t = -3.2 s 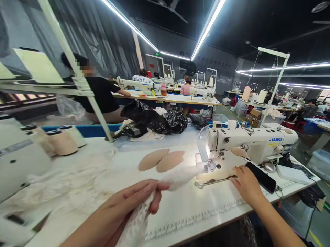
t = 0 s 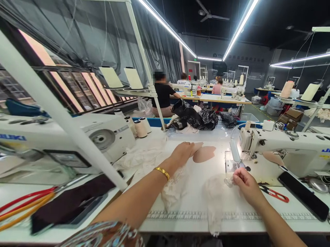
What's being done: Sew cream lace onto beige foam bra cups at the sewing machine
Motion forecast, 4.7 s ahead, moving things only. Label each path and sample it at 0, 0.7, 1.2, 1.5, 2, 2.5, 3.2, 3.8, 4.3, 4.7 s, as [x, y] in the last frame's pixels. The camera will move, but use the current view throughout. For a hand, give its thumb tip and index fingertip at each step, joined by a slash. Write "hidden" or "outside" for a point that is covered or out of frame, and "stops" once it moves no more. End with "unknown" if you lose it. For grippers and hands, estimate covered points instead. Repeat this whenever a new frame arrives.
cream lace bra piece: [214, 196] [217, 199] [219, 202] [223, 170] [227, 172] [230, 173] [234, 178] stops
left hand: [201, 148]/[199, 145] [220, 187]/[220, 183] [230, 194]/[231, 182] [220, 170]/[215, 175] unknown
right hand: [232, 174]/[234, 178] [229, 181]/[229, 175] [234, 183]/[230, 174] [237, 172]/[230, 169] unknown

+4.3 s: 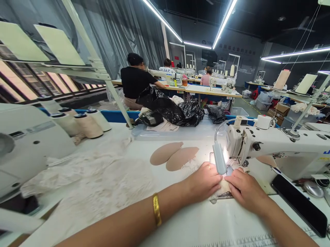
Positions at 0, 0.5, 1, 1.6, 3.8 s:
cream lace bra piece: [223, 184] [222, 184] [217, 180] [211, 208] [222, 203]
left hand: [218, 185]/[216, 186] [220, 179]/[219, 179] [226, 184]/[226, 176] [194, 186]/[201, 187] [209, 203]/[215, 214]
right hand: [232, 183]/[226, 185] [233, 181]/[226, 180] [230, 180]/[228, 174] [229, 216]/[235, 194] unknown

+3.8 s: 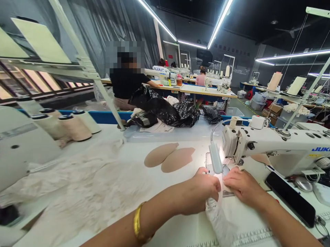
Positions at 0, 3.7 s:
cream lace bra piece: [219, 202] [225, 186]

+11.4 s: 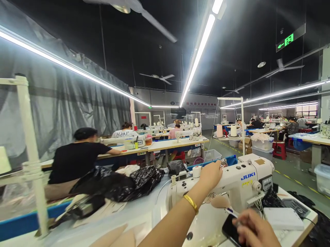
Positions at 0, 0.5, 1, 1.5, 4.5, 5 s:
small metal bobbin: [223, 163] [215, 164] [210, 166] [206, 165] hidden hidden
left hand: [220, 167]/[220, 170] [217, 160]/[217, 166] [216, 158]/[214, 167] [212, 158]/[210, 166] unknown
right hand: [238, 225]/[233, 216] [221, 172]/[215, 172] [220, 173]/[217, 171] [225, 171]/[227, 172] unknown

